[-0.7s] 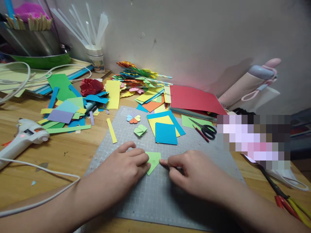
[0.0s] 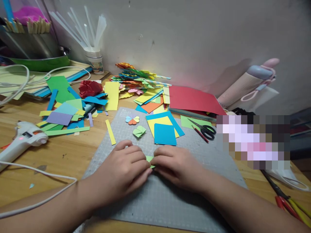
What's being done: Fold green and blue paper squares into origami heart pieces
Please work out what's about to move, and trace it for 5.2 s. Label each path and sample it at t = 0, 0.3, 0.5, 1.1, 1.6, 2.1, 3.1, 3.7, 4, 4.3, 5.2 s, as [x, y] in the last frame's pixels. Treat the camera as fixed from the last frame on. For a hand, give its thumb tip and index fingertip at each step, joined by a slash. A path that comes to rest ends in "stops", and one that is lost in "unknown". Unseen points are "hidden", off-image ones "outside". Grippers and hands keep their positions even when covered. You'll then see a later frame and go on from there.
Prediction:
light green origami paper: [150, 161] [150, 176] [150, 181] [150, 197] [154, 193] [153, 190] [155, 187] [145, 167] [153, 159] [150, 155] [150, 165]
left hand: [149, 168]/[147, 172] [150, 168]/[145, 175] [150, 172]/[144, 179] [151, 179]/[141, 188] [153, 177]/[145, 186] [153, 176]/[146, 185] [152, 170]/[133, 179] [143, 155]/[145, 146] [148, 164]/[150, 167] [144, 157]/[141, 165] [147, 169]/[140, 178]
right hand: [157, 170]/[153, 169] [156, 172]/[161, 177] [154, 175]/[158, 179] [153, 183]/[161, 190] [154, 176]/[162, 185] [156, 176]/[162, 185] [160, 166]/[169, 176] [154, 163]/[161, 169] [157, 160]/[161, 171] [158, 167]/[160, 169] [155, 172]/[156, 176]

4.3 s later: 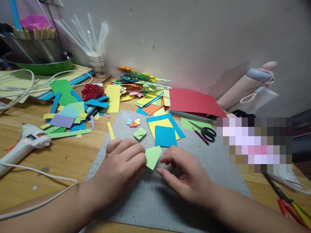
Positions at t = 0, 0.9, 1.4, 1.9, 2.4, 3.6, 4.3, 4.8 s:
light green origami paper: [151, 157] [151, 168] [151, 164] stops
left hand: [145, 159]/[143, 167] [148, 171]/[142, 180] [147, 169]/[143, 172] [146, 165]/[141, 169] [146, 164]/[139, 169] [139, 159]/[148, 164] [142, 163]/[148, 164] [143, 164]/[149, 165]
right hand: [159, 169]/[161, 171] [157, 174]/[157, 178] [156, 168]/[159, 172] [156, 164]/[158, 169] [156, 164]/[158, 167] [159, 181]/[157, 184] [153, 195]/[147, 185] [152, 194]/[141, 180]

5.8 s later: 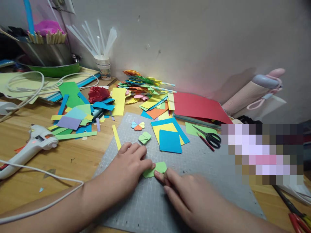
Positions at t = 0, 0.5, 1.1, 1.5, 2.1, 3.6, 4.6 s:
light green origami paper: [155, 170] [155, 170] [156, 169] [155, 170] [160, 186] [157, 178] [160, 196]
left hand: [147, 168]/[153, 169] [147, 167]/[153, 169] [147, 169]/[153, 172] [150, 171]/[152, 173] [164, 179]/[172, 189] [162, 170]/[162, 179] [160, 176]/[148, 186]
right hand: [167, 188]/[163, 187] [172, 192]/[165, 185] [163, 206]/[160, 203] [162, 173]/[160, 173] [165, 168]/[163, 181] [162, 173]/[164, 181] [161, 185]/[169, 191]

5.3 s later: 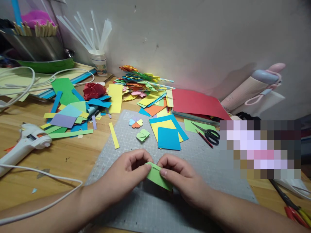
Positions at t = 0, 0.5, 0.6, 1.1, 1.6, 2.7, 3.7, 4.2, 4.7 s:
light green origami paper: [158, 176] [155, 183] [153, 184] [153, 177] [156, 183] [158, 187] [152, 167] [156, 175] [155, 179]
left hand: [154, 167]/[152, 171] [153, 175]/[149, 174] [152, 175]/[149, 175] [154, 170]/[148, 174] [155, 174]/[147, 181] [156, 176]/[149, 187] [151, 158]/[149, 162] [155, 170]/[154, 174] [155, 177]/[155, 178]
right hand: [158, 170]/[161, 176] [159, 178]/[160, 185] [158, 179]/[159, 186] [158, 173]/[159, 180] [156, 174]/[164, 183] [162, 179]/[167, 187] [159, 164]/[162, 172] [159, 171]/[163, 178] [158, 174]/[163, 183]

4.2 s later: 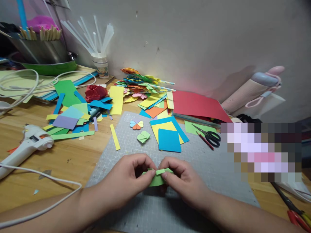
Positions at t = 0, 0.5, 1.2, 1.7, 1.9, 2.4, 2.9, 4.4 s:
light green origami paper: [157, 177] [156, 181] [153, 182] [154, 183] [154, 183] [153, 186] [154, 186] [162, 192]
left hand: [155, 172]/[154, 176] [156, 178]/[155, 180] [156, 177]/[152, 180] [158, 176]/[153, 181] [158, 175]/[152, 180] [159, 176]/[154, 180] [158, 177]/[153, 185] [161, 181]/[153, 187]
right hand: [160, 173]/[164, 180] [159, 176]/[164, 185] [157, 178]/[161, 190] [159, 178]/[163, 191] [159, 179]/[165, 193] [159, 178]/[166, 191] [160, 180]/[167, 194] [159, 178]/[168, 187]

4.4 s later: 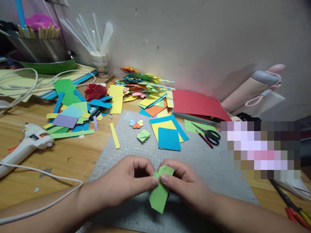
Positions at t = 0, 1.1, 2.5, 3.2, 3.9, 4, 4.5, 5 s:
light green origami paper: [161, 189] [163, 181] [169, 179] [168, 182] [168, 173] [168, 173] [176, 164] [170, 167]
left hand: [161, 179]/[153, 184] [159, 176]/[152, 179] [161, 176]/[156, 179] [160, 176]/[153, 182] [161, 175]/[154, 183] [162, 175]/[154, 183] [168, 166]/[162, 175] [162, 169]/[154, 177]
right hand: [159, 175]/[168, 184] [156, 177]/[162, 182] [160, 175]/[162, 184] [160, 178]/[169, 185] [158, 178]/[164, 186] [158, 177]/[164, 185] [167, 167]/[169, 176] [161, 171]/[164, 176]

